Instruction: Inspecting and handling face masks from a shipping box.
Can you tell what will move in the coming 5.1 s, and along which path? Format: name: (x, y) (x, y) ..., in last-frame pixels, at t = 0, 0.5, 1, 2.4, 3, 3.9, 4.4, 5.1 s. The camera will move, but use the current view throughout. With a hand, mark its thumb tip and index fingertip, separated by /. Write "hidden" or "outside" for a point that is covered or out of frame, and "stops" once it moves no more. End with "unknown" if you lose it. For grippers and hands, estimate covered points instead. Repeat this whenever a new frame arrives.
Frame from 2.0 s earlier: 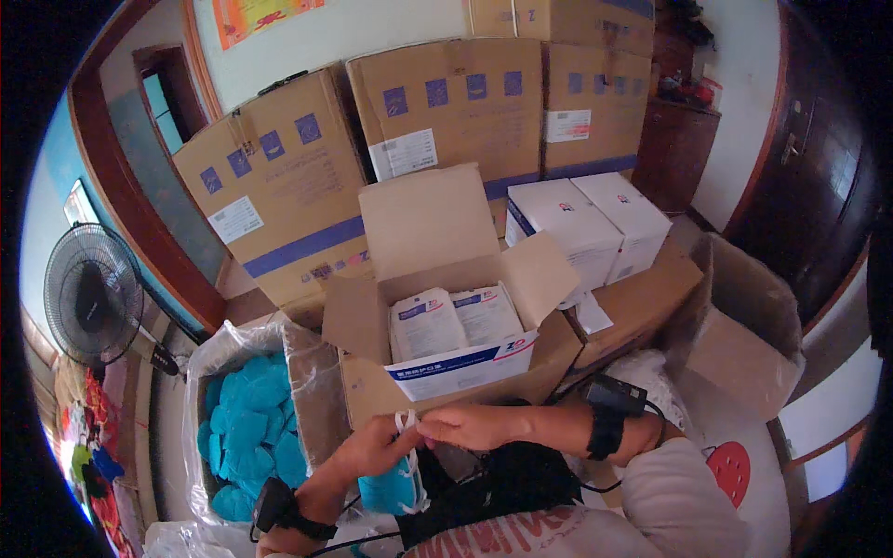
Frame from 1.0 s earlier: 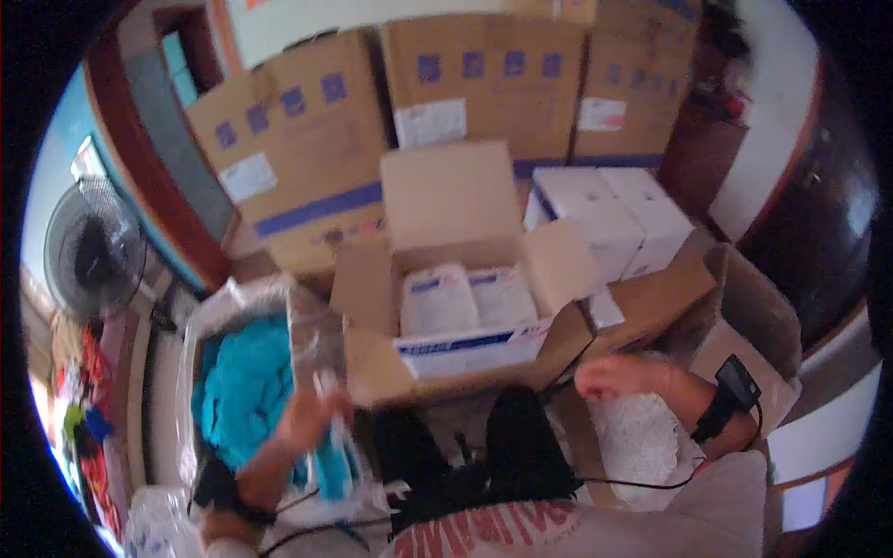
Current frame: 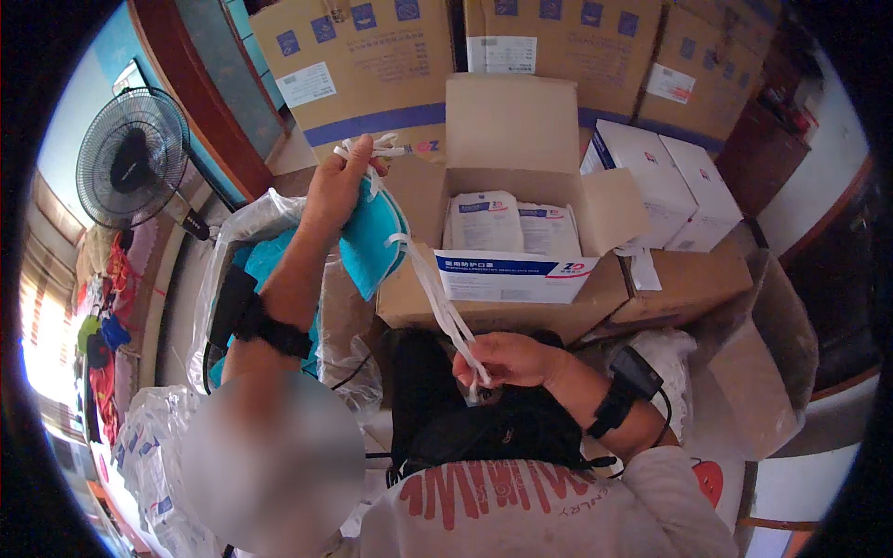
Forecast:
teal face masks with white straps: (371, 240) (395, 372) (418, 385) (418, 359) (400, 317) (438, 412) (435, 394) (428, 399)
left hand: (363, 138)/(376, 171) (479, 339)/(475, 314) (479, 336)/(480, 337) (455, 272)/(474, 272) (416, 216)/(435, 220) (498, 355)/(500, 351) (453, 317)/(456, 333) (471, 343)/(470, 349)
right hand: (473, 340)/(464, 373) (486, 346)/(485, 350) (494, 337)/(490, 335) (480, 325)/(479, 336) (446, 359)/(441, 381) (474, 324)/(479, 320) (486, 330)/(487, 338) (477, 349)/(478, 350)

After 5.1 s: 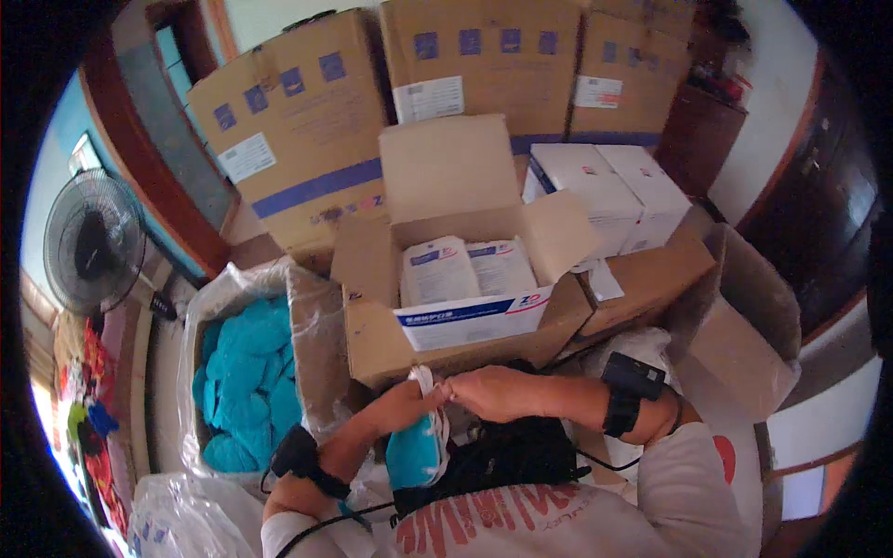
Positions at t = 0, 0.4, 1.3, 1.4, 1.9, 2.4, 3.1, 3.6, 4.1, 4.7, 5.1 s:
teal face masks with white straps: (416, 451) (411, 471) (436, 444) (437, 441) (418, 444) (423, 449) (430, 459) (438, 485) (420, 458) (432, 447) (398, 404)
left hand: (445, 391)/(446, 396) (462, 422)/(456, 442) (443, 382)/(454, 395) (445, 389)/(456, 391) (432, 392)/(445, 393) (431, 389)/(446, 390) (430, 380)/(442, 405) (488, 438)/(493, 455) (425, 382)/(436, 386) (489, 413)/(473, 379) (414, 333)/(403, 327)
right hand: (452, 396)/(454, 396) (479, 428)/(479, 420) (482, 358)/(484, 386) (469, 365)/(471, 397) (468, 396)/(466, 399) (460, 398)/(461, 406) (485, 405)/(495, 425) (557, 450)/(577, 456) (587, 421)/(591, 430) (468, 381)/(461, 356) (509, 396)/(505, 376)

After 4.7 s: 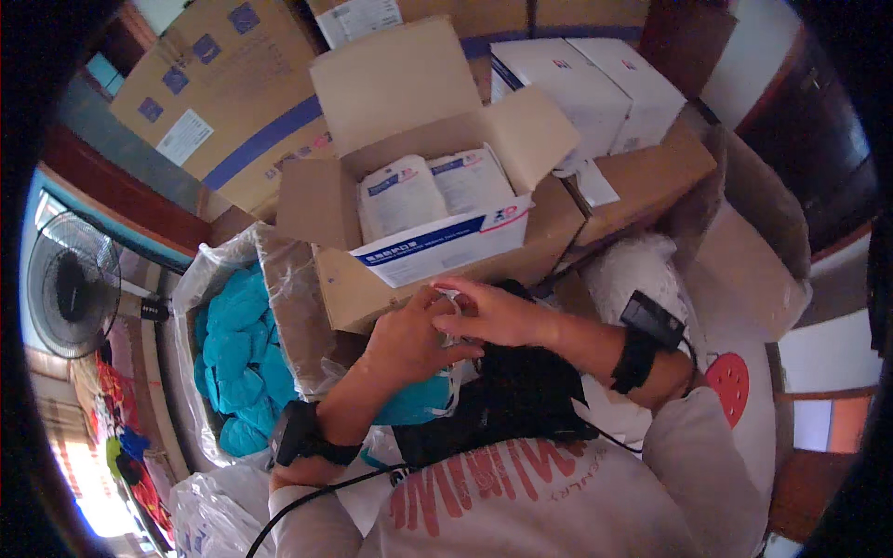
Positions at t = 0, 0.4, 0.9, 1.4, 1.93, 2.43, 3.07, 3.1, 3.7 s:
teal face masks with white straps: (416, 400) (372, 357) (367, 335) (363, 335) (365, 352) (329, 242) (286, 260) (283, 261) (267, 230)
left hand: (473, 353)/(451, 315) (369, 277)/(358, 271) (347, 265)/(348, 254) (352, 265)/(361, 262) (368, 244)/(365, 262) (280, 217)/(280, 229) (215, 209)/(250, 215) (213, 213)/(247, 217) (261, 198)/(278, 212)
right hand: (443, 320)/(435, 289) (497, 328)/(491, 305) (393, 352)/(404, 342) (398, 357)/(382, 324) (366, 333)/(371, 327) (347, 364)/(356, 363) (331, 255)/(318, 271) (332, 269)/(318, 287) (259, 298)/(258, 289)

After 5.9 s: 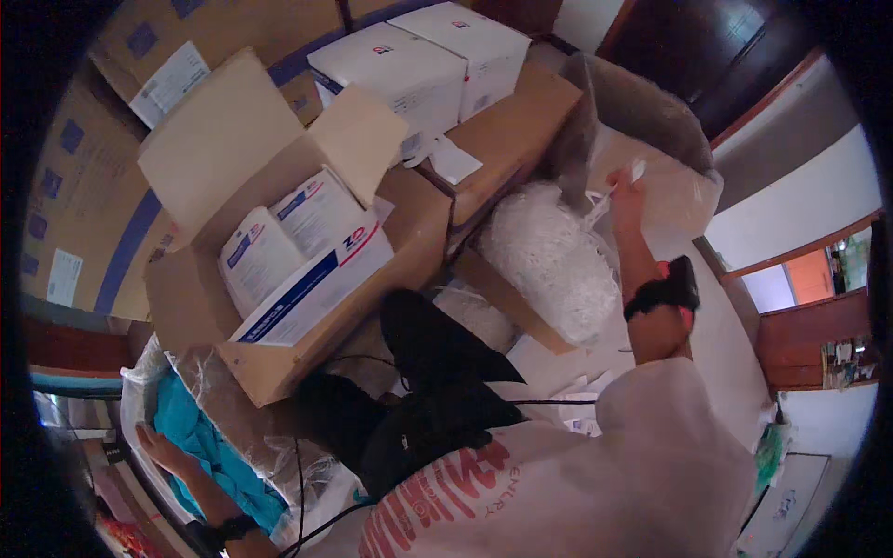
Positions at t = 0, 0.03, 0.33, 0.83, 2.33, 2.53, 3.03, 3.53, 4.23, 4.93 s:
white mask packets: (318, 212) (318, 212) (318, 212) (318, 212) (289, 206) (275, 212) (255, 175) (184, 323) (262, 406) (278, 423)
left hand: (145, 432)/(140, 425) (144, 423)/(138, 415) (135, 368)/(124, 343) (234, 280)/(229, 268) (259, 263)/(263, 276) (257, 264)/(261, 276) (243, 262)/(243, 260) (179, 338)/(177, 318) (250, 366)/(240, 347) (250, 329)/(258, 325)
right hand: (617, 170)/(612, 183) (615, 178)/(614, 190) (559, 196)/(572, 195) (272, 221)/(292, 212) (286, 198)/(306, 183) (278, 204)/(279, 175) (287, 129)/(295, 112) (266, 267)/(262, 279) (272, 345)/(275, 330) (324, 407)/(322, 391)

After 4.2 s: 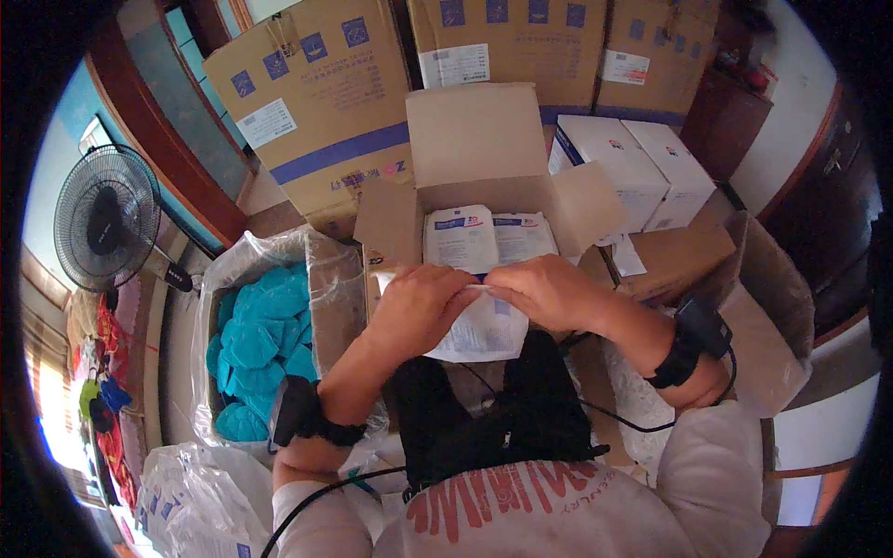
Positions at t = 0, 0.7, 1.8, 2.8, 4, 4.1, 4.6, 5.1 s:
white mask packets: (472, 321) (451, 346) (417, 340) (426, 339) (407, 338) (411, 335) (403, 328) (394, 332)
teal face mask: hidden hidden hidden hidden hidden hidden (521, 217) (494, 380)
left hand: (466, 295)/(467, 279) (459, 278)/(459, 281) (360, 299)/(370, 296) (376, 297)/(383, 295) (360, 291)/(371, 291) (361, 291)/(372, 290) (347, 293)/(358, 292) (339, 303)/(348, 298)
right hand: (496, 293)/(497, 287) (496, 358)/(504, 346) (457, 341)/(452, 333) (448, 338)/(437, 330) (460, 351)/(443, 336) (454, 341)/(441, 328) (548, 164)/(521, 169) (442, 343)/(435, 333)

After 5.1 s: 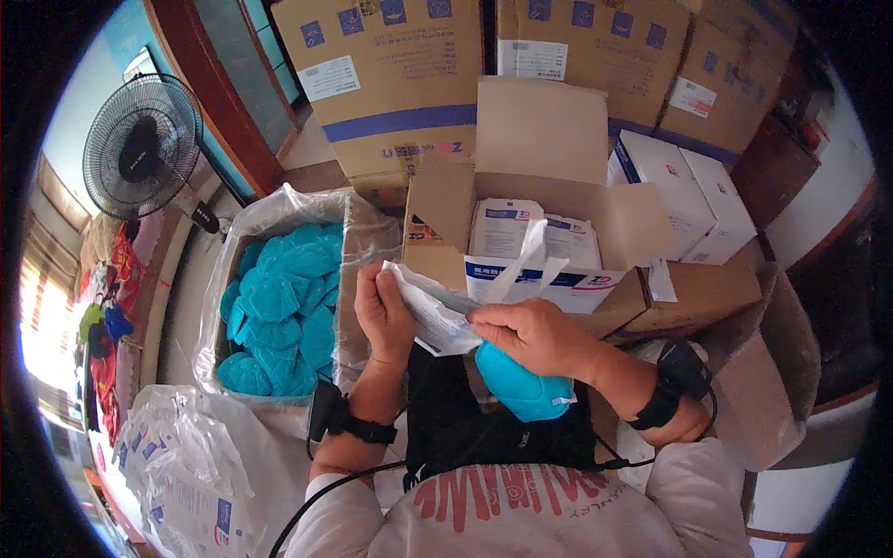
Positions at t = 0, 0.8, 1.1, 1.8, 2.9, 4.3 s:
white mask packets: (435, 312) (449, 313) (281, 331) hidden hidden hidden
teal face mask: (526, 379) (530, 354) (613, 286) (596, 314) (549, 293) (416, 273)
teal face mask: hidden (465, 278) (582, 174) (547, 245) (549, 283) (416, 267)
left hand: (382, 272)/(391, 269) (409, 271)/(410, 270) (214, 288)/(224, 299) (132, 478)/(119, 481) (503, 260)/(515, 255) (404, 215)/(400, 224)
right hand: (483, 333)/(476, 321) (506, 287)/(505, 283) (620, 226)/(596, 224) (594, 246)/(583, 252) (588, 226)/(582, 211) (552, 303)/(546, 318)

